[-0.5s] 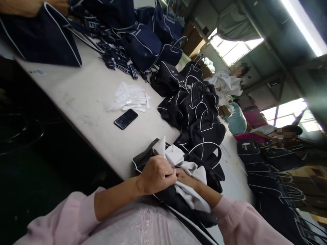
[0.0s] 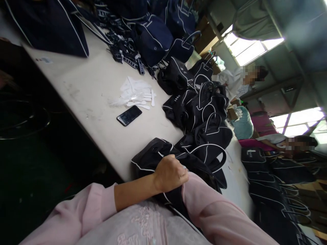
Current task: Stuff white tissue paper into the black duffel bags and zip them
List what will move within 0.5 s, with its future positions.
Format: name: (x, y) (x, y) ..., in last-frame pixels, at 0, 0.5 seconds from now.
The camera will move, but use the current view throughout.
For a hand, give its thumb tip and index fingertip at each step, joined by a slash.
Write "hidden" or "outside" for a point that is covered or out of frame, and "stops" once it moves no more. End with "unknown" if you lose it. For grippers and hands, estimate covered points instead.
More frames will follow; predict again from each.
white tissue paper: (180, 176) (174, 171)
black duffel bag with white piping: (174, 177) (183, 189)
left hand: (185, 169)/(178, 177) (166, 174)/(156, 184)

